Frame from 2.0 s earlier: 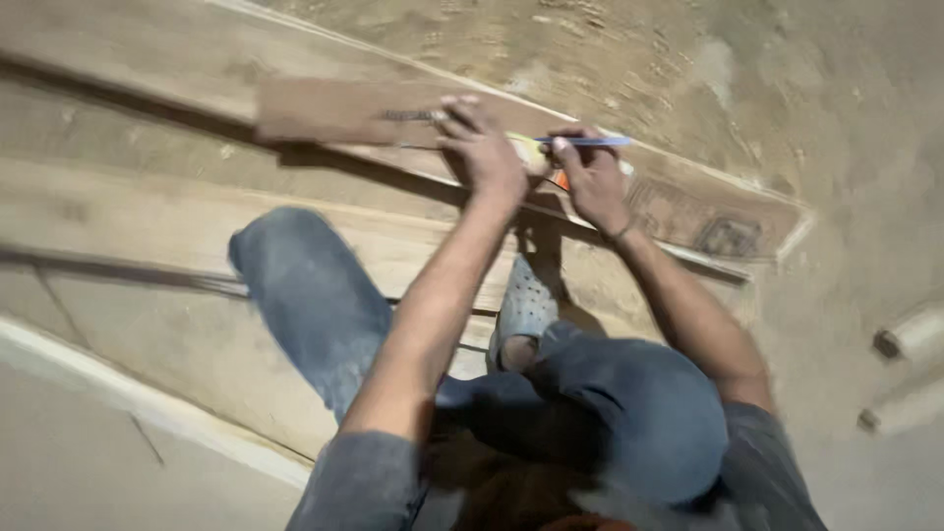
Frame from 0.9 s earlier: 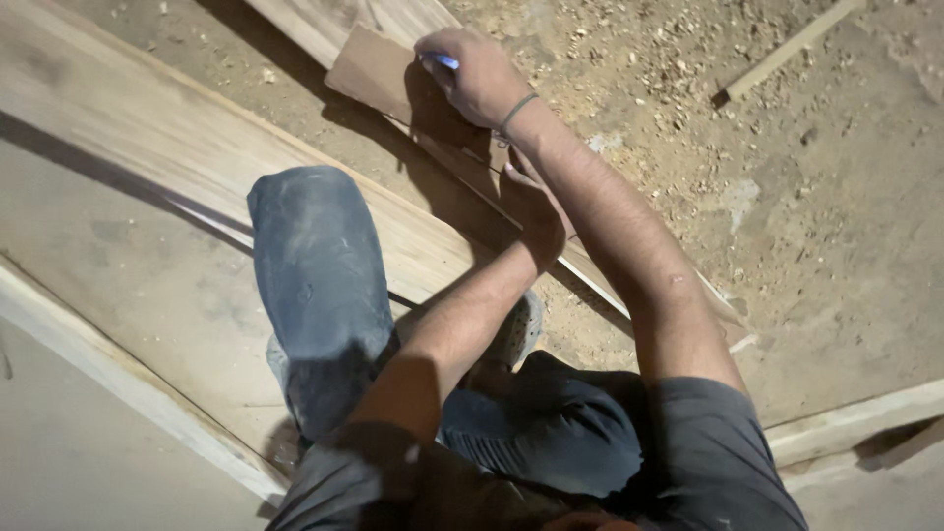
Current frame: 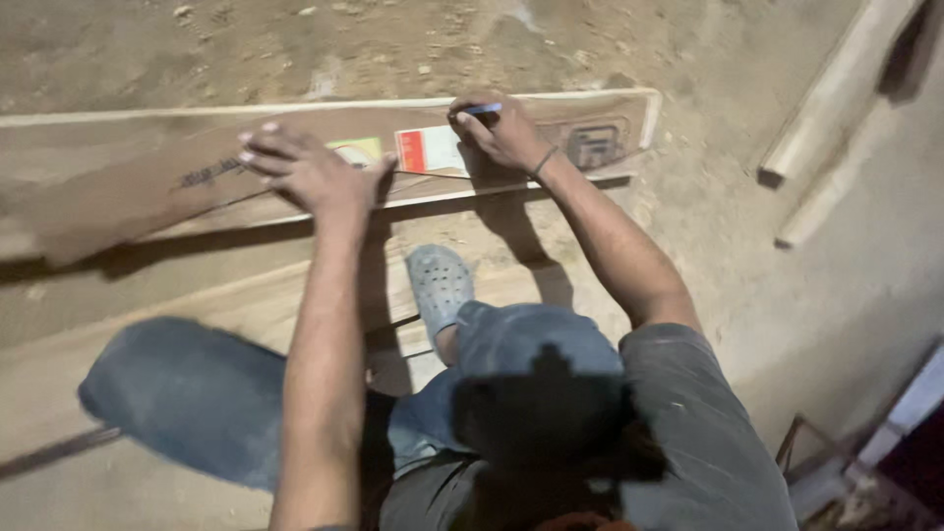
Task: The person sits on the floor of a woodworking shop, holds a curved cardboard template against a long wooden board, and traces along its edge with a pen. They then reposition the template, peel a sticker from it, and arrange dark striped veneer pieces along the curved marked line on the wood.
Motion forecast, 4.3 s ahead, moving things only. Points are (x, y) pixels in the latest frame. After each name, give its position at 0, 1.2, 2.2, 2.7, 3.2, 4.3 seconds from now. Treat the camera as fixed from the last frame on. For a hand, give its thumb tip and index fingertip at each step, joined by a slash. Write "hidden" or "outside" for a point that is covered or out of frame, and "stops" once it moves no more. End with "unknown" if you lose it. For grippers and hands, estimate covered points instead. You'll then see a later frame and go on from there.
curved brown cardboard template with stickers: (361, 150) (367, 150) (347, 132) (359, 129) (361, 127) (366, 135)
blue pen: (479, 109) (633, 123) (207, 253) (160, 257) (134, 262) (285, 212)
left hand: (392, 154)/(270, 123) (398, 149)/(270, 119) (316, 154)/(276, 95) (328, 147)/(293, 93) (333, 145)/(301, 93) (316, 122)/(285, 87)
right hand: (463, 116)/(457, 111) (611, 112)/(608, 110) (176, 257)/(144, 247) (117, 261)/(73, 249) (89, 264)/(42, 252) (247, 208)/(237, 188)

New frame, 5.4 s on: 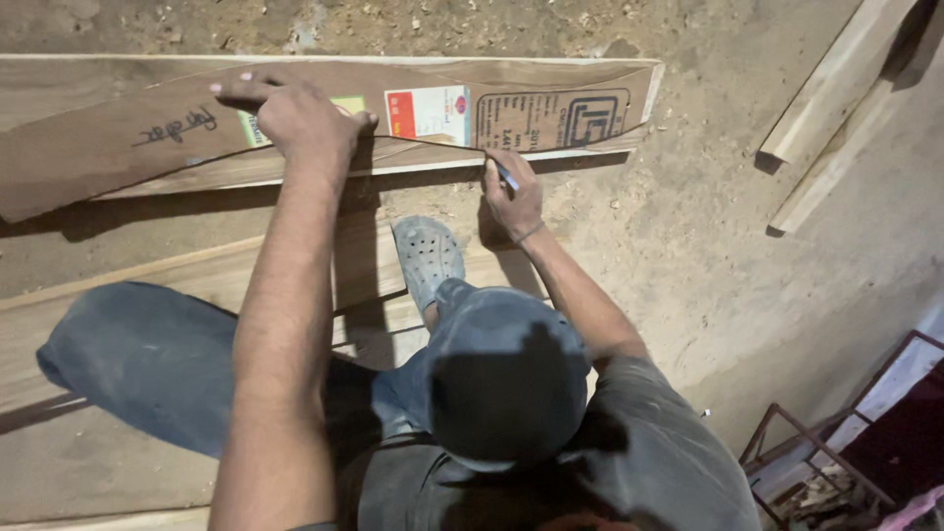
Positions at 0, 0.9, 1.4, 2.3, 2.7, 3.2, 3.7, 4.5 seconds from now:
curved brown cardboard template with stickers: (351, 112) (341, 112) (340, 110) (342, 112) (340, 113) (348, 93) (349, 80) (348, 90)
blue pen: (504, 174) (643, 146) (666, 143) (540, 175) (612, 156) (677, 118) (379, 49) (94, 167)
left hand: (372, 120)/(269, 73) (361, 126)/(263, 79) (358, 125)/(263, 78) (360, 124)/(254, 73) (365, 125)/(262, 76) (369, 96)/(257, 50) (370, 96)/(260, 35) (328, 60)/(335, 65)
right hand: (492, 166)/(490, 152) (633, 133)/(630, 129) (662, 125)/(659, 118) (531, 163)/(532, 153) (600, 142)/(599, 139) (650, 86)/(665, 76) (344, 54)/(330, 43) (83, 181)/(70, 181)

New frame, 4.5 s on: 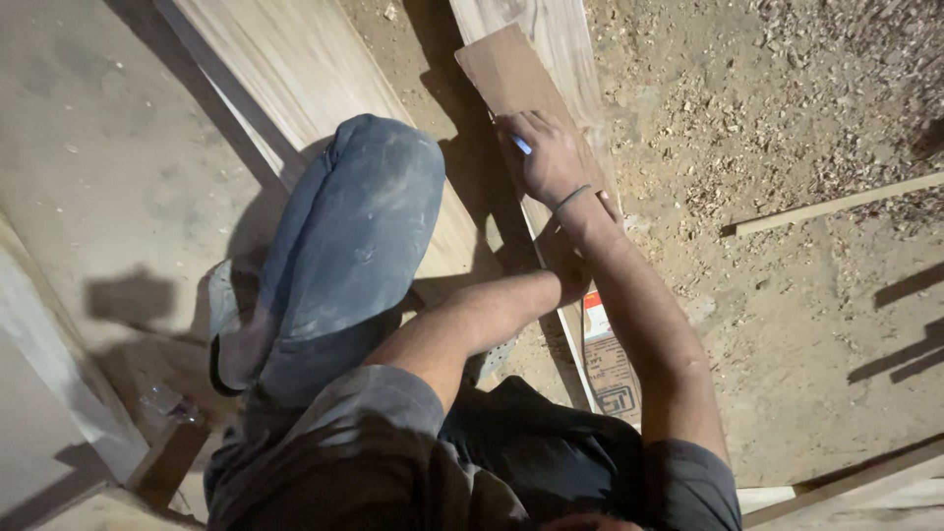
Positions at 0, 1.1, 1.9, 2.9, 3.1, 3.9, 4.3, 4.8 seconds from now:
blue pen: (519, 143) (573, 82) (633, 232) (631, 383) (631, 405) (623, 481) (613, 463) (612, 462)
left hand: (604, 247)/(591, 242) (586, 212)/(583, 218) (571, 251)/(591, 204) (572, 285)/(586, 208) stops
right hand: (504, 134)/(499, 123) (554, 72)/(552, 57) (622, 227)/(619, 216) (628, 376)/(619, 370) (630, 395)/(624, 391) (636, 469)/(630, 461) (623, 455)/(622, 450) (620, 452)/(619, 447)

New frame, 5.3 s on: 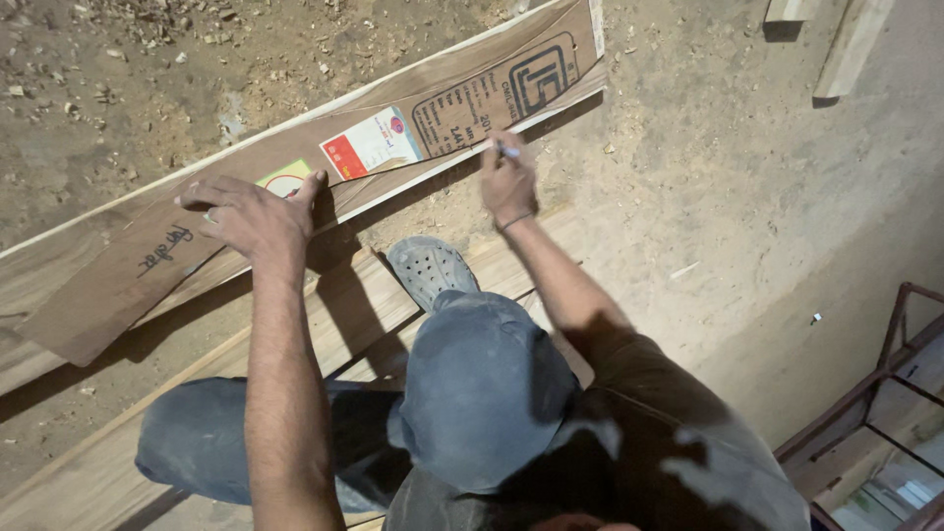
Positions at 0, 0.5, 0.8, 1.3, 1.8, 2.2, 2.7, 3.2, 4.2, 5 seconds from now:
curved brown cardboard template with stickers: (295, 173) (296, 172) (293, 172) (291, 170) (284, 154) (279, 148) (294, 159) (301, 165) stops
blue pen: (504, 148) (507, 147) (596, 95) (637, 48) (370, 164) (322, 129) (322, 149) (434, 131) (600, 48) (603, 42)
left hand: (320, 182)/(200, 180) (321, 183)/(201, 179) (319, 182)/(197, 181) (317, 177)/(199, 174) (237, 136)/(185, 161) (311, 152)/(197, 146) (323, 166)/(200, 166) (322, 177)/(204, 174) (320, 181)/(199, 186) (319, 176)/(196, 179)
right hand: (494, 141)/(490, 141) (490, 142)/(483, 145) (578, 84)/(572, 84) (622, 28)/(618, 20) (340, 159)/(329, 140) (327, 161)/(293, 113) (326, 176)/(297, 130) (406, 106)/(402, 83) (590, 26)/(608, 6) (591, 12)/outside

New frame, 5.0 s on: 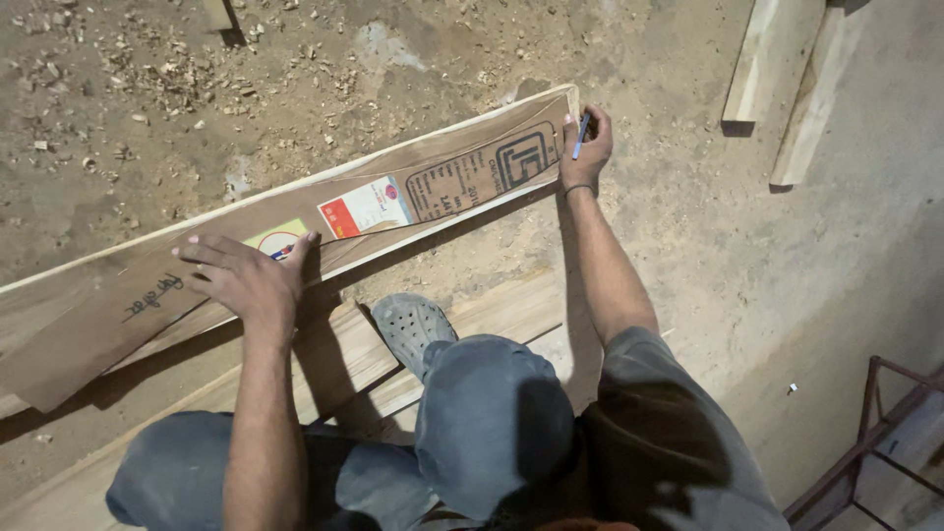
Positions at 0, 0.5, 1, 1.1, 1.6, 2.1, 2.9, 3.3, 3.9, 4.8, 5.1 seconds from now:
curved brown cardboard template with stickers: (292, 232) (293, 231) (219, 279) (199, 298) (141, 355) (137, 362) (29, 480) outside (57, 524) outside outside
blue pen: (580, 137) (581, 134) (529, 192) (565, 179) (593, 136) (580, 167) (488, 177) (232, 245) (82, 291) (139, 336) (139, 340)
left hand: (313, 239)/(194, 236) (308, 242)/(192, 237) (295, 283)/(245, 219) (278, 303)/(226, 240) (213, 343)/(141, 307) (208, 343)/(138, 314) unknown
right hand: (570, 113)/(589, 101) (569, 110)/(588, 95) (524, 169)/(532, 153) (554, 154)/(547, 151) (572, 112)/(568, 111) (561, 146)/(559, 132) (464, 149)/(448, 144) (188, 257)/(205, 260) (49, 309)/(39, 302) (108, 351)/(109, 345) (113, 350)/(110, 347)

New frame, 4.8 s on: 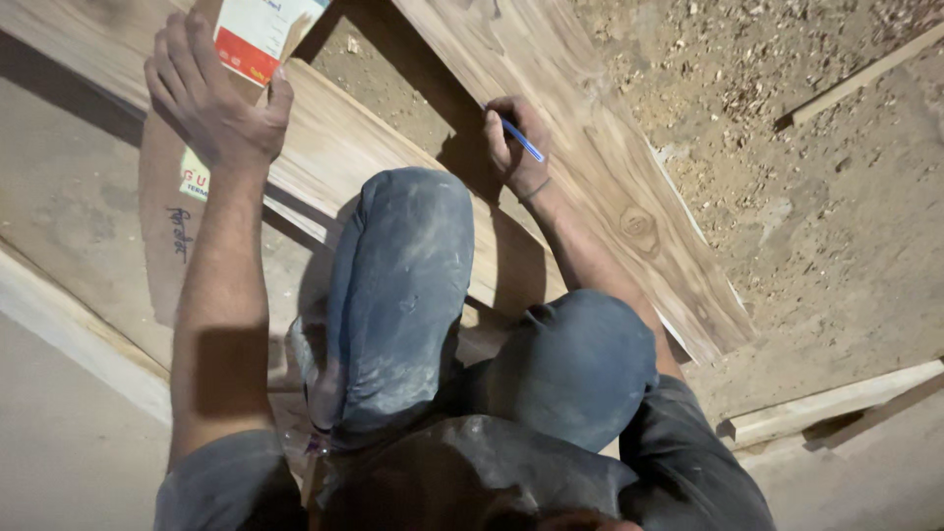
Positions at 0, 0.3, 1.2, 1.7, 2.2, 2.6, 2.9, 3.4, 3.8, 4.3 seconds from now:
blue pen: (519, 137) (512, 137) (550, 88) (553, 65) (518, 122) (538, 111) (540, 63) (514, 116) (506, 109) (591, 235)
right hand: (493, 113)/(493, 108) (491, 114)/(492, 110) (523, 66)/(525, 59) (527, 43)/(532, 36) (483, 104)/(485, 100) (507, 92)/(506, 88) (515, 50)/(517, 43) (485, 106)/(483, 103) (478, 98)/(479, 89) (565, 213)/(566, 206)

